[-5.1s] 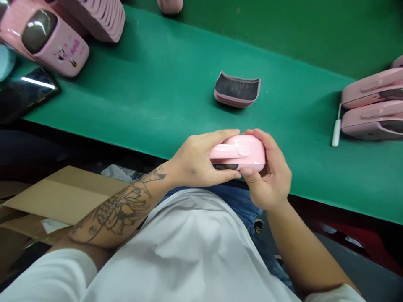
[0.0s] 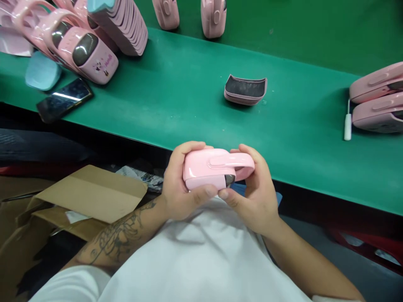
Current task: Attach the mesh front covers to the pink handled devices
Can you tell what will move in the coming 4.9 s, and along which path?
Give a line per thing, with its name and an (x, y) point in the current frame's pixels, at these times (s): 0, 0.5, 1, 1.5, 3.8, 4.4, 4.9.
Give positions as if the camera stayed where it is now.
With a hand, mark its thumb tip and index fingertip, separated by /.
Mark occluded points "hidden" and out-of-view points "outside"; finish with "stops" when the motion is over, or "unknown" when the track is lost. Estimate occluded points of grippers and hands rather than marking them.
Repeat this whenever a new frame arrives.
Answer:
pink handled device: (217, 169) (213, 166) (206, 139) (216, 145) (384, 2) stops
pink handled device: (213, 15) (213, 15) (213, 15) (213, 15) hidden (206, 107) (209, 117)
pink mesh front cover: (246, 87) (246, 87) (246, 87) (246, 87) (298, 61) (223, 127) (223, 133)
left hand: (220, 190)/(209, 147) (190, 144)/(203, 143) (162, 109)/(196, 120) (181, 128)/(209, 125) unknown
right hand: (218, 189)/(236, 152) (199, 177)/(224, 154) (198, 182)/(226, 137) (211, 171)/(235, 141) (360, 25)/(312, 27) (216, 127)/(232, 95) (211, 142)/(230, 104)

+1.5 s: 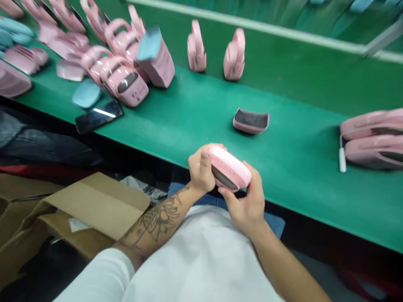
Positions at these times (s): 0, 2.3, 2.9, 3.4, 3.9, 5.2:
pink handled device: (227, 169) (351, 80) stops
pink handled device: (234, 55) hidden (225, 137) (226, 146) (228, 150) (238, 164)
pink mesh front cover: (251, 120) (301, 104) (234, 152) (233, 157) (232, 160) (238, 166)
right hand: (221, 192)/(244, 167) (335, 94)/(302, 90) (230, 156)/(242, 130) (226, 168)/(240, 137) (232, 182)/(238, 144) (242, 181)/(239, 154)

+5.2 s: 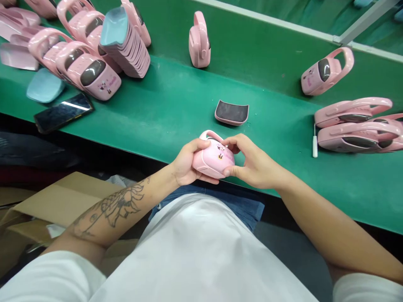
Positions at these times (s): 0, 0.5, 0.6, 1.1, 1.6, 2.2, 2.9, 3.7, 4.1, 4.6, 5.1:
pink handled device: (213, 156) (204, 142) (205, 144) (207, 149) (209, 154) (290, 105) (298, 55) (317, 64) stops
pink handled device: (200, 41) (200, 41) (200, 41) (200, 41) (200, 41) (200, 41) (200, 41) (198, 65) (197, 82) (198, 141) (204, 154)
pink mesh front cover: (217, 158) (205, 145) (205, 146) (203, 161) (204, 166) (274, 114) (287, 63) (304, 72) stops
pink mesh front cover: (232, 112) (232, 112) (232, 112) (232, 112) (232, 112) (232, 112) (230, 112) (280, 102) (253, 121) (211, 152) (214, 162)
left hand: (209, 142)/(221, 145) (188, 130)/(209, 123) (188, 132)/(209, 126) (178, 127)/(202, 136) (179, 137)/(204, 139) (226, 125)/(230, 111) (231, 122)/(229, 122) unknown
right hand: (220, 172)/(219, 145) (236, 140)/(212, 164) (233, 141)/(206, 159) (208, 178)/(217, 145) (208, 175)/(220, 146) (276, 114)/(290, 105) (293, 62)/(315, 61) (311, 95)/(270, 89) (262, 122)/(254, 103) (201, 167)/(219, 132) (206, 180)/(223, 141)

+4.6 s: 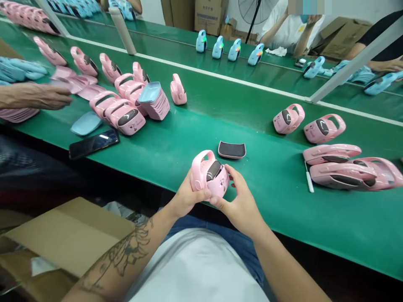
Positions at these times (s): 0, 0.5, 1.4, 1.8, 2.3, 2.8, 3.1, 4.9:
pink handled device: (208, 174) (213, 185) (222, 182) (217, 174) (213, 174) (202, 184) (209, 180) (291, 121)
pink mesh front cover: (218, 184) (221, 193) (226, 189) (218, 178) (213, 181) (199, 196) (206, 192) (282, 126)
pink mesh front cover: (232, 149) (232, 149) (232, 149) (232, 149) (232, 149) (232, 149) (232, 149) (263, 168)
left hand: (212, 192)/(209, 158) (219, 198)/(216, 167) (217, 177)/(225, 173) (204, 166)/(218, 164) (198, 170)/(209, 164) (182, 159)/(198, 170) (188, 163)/(207, 167) unknown
right hand: (209, 197)/(223, 166) (213, 209)/(227, 174) (225, 200)/(228, 175) (238, 179)/(217, 187) (223, 183)/(214, 177) (201, 204)/(215, 174) (208, 201)/(220, 174) (283, 167)/(262, 157)

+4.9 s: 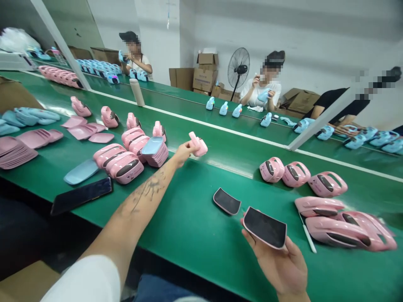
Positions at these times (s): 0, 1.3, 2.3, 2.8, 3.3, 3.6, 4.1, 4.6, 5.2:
pink handled device: hidden (211, 256) (209, 240) (202, 249) (212, 256) (213, 258) (214, 263) (234, 259) (245, 261)
pink mesh front cover: (264, 227) (217, 264) (211, 242) (201, 262) (216, 273) (218, 276) (226, 279) (235, 281) (243, 277)
right hand: (285, 231)/(263, 217) (215, 300)/(220, 257) (227, 249)/(210, 246) (202, 280)/(217, 235) (219, 282)/(224, 238) (219, 280)/(224, 236) (219, 276)/(219, 239) (250, 275)/(246, 243) (243, 279)/(254, 250)

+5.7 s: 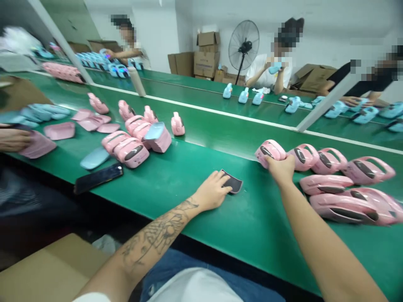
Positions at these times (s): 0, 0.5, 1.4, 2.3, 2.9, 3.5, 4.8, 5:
pink handled device: (271, 154) (280, 157) stops
pink handled device: (178, 124) (178, 124) (181, 120) (208, 220) (208, 231) (212, 235) (210, 233) (213, 230)
pink mesh front cover: (263, 158) (274, 161) stops
pink mesh front cover: (231, 182) (232, 182) (259, 179) (219, 230) (213, 243) (218, 247) (216, 244) (220, 238)
left hand: (224, 192)/(230, 189) (233, 190)/(231, 190) (201, 119)/(199, 114) (213, 242)/(208, 199) (209, 235)/(216, 214) (216, 248)/(223, 215) (217, 243)/(221, 220) (217, 222)/(223, 223)
right hand: (265, 157)/(279, 156) (271, 164)/(273, 160) (278, 173)/(252, 167) (213, 237)/(224, 201) (214, 265)/(213, 230) (220, 262)/(214, 240) (214, 265)/(212, 233) (216, 257)/(215, 218)

